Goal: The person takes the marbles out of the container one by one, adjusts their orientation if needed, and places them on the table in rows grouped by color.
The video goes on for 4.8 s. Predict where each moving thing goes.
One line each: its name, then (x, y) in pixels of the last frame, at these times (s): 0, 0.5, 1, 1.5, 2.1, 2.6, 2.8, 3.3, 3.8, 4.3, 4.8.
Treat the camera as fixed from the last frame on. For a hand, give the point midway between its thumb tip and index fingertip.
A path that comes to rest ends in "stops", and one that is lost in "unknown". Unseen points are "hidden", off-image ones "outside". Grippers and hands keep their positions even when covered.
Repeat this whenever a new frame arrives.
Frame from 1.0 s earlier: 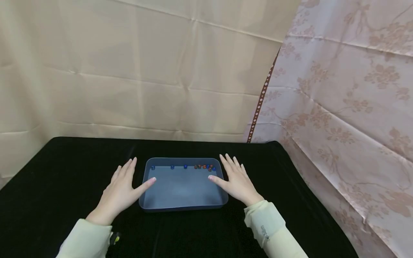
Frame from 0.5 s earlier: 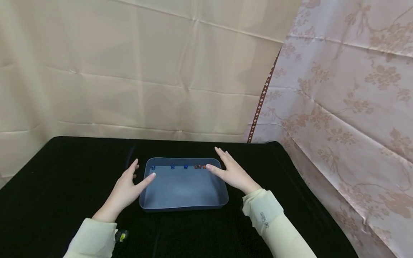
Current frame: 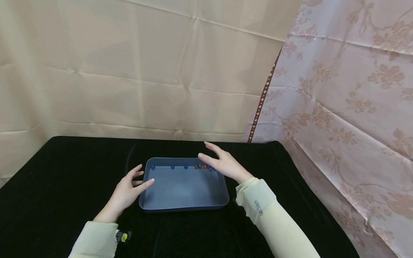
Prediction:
left hand: (148, 172) (149, 173) (148, 176) (149, 181) stops
right hand: (203, 148) (194, 145) (189, 143) (184, 147) (185, 154) (186, 159) (187, 161) (186, 165) (185, 168) stops

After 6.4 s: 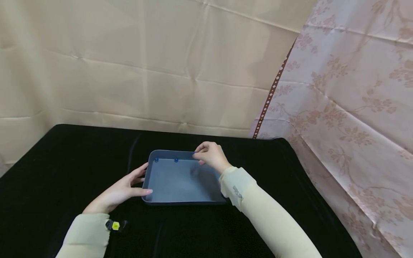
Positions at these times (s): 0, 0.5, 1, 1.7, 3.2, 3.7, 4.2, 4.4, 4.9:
bright blue glass marble: (194, 156) (193, 156) (190, 166) (182, 190) (176, 217) (175, 225) (175, 229) stops
right hand: (195, 154) (194, 158) (190, 168) (182, 192) (176, 220) (175, 228) stops

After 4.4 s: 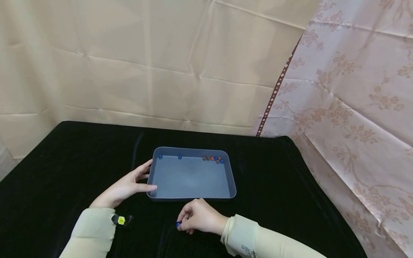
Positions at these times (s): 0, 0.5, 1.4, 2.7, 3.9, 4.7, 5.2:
right hand: (179, 226) (178, 226) (178, 221) (179, 197) (180, 178) (183, 162) (188, 155)

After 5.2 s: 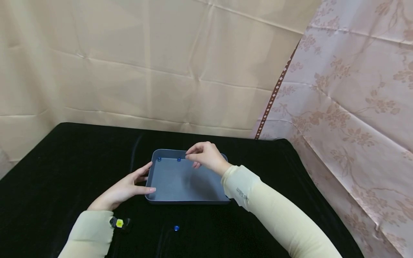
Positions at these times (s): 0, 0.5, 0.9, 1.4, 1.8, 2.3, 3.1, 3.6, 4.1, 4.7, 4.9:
right hand: (187, 157) (189, 151) (188, 151) (183, 151) (181, 152) (179, 155) (178, 159) (178, 160) (178, 162) stops

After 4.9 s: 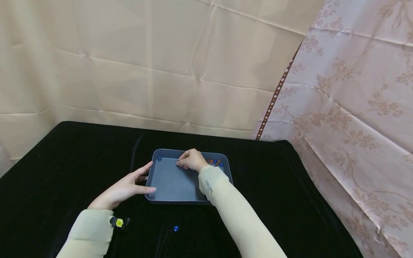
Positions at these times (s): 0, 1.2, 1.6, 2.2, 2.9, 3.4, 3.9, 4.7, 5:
pale blue glass marble: (177, 161) (183, 155) (186, 153) (188, 153) (190, 155) (191, 156) (192, 156) (193, 164) (192, 167)
right hand: (178, 163) (182, 156) (186, 154) (188, 153) (190, 156) (191, 156) (191, 157) (193, 164) (192, 168)

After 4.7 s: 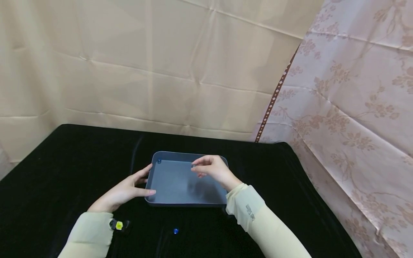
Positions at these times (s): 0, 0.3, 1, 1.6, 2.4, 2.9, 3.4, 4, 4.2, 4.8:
pale blue glass marble: (193, 166) (192, 170) (190, 180) (189, 187) (187, 199) (189, 204) (191, 210) (193, 214) stops
right hand: (193, 167) (192, 171) (191, 180) (190, 187) (188, 199) (189, 206) (191, 211) (193, 215) stops

